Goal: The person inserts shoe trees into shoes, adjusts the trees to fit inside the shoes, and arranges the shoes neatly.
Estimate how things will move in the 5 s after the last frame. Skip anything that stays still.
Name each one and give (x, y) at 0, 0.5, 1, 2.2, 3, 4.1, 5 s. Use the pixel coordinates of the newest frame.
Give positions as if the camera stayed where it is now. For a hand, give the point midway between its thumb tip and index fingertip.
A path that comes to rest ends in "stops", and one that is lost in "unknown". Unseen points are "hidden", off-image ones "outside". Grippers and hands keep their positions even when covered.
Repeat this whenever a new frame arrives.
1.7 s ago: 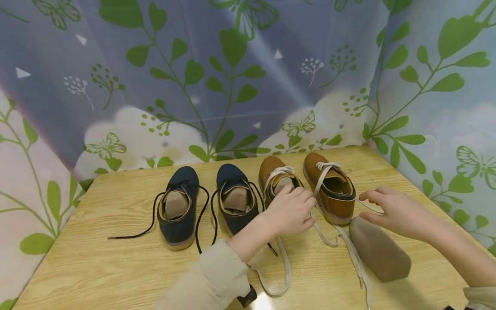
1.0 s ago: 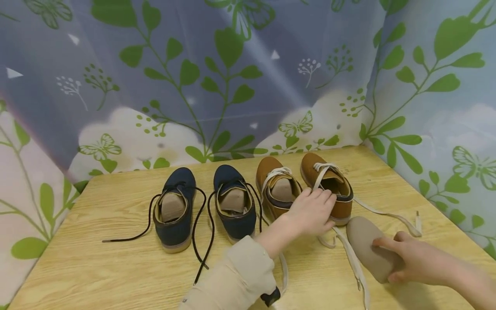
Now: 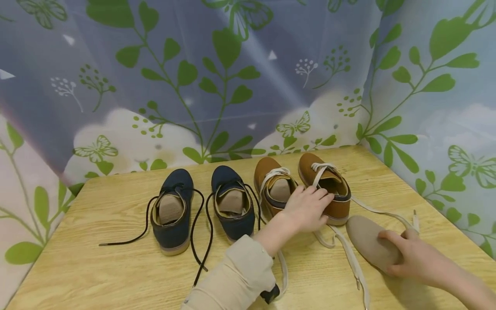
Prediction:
beige foam shoe tree: (374, 244) (379, 236) (394, 223) (364, 186) (349, 185) (347, 182) (336, 181)
right hand: (375, 249) (382, 236) (398, 220) (371, 176) (350, 175) (347, 173) (336, 174)

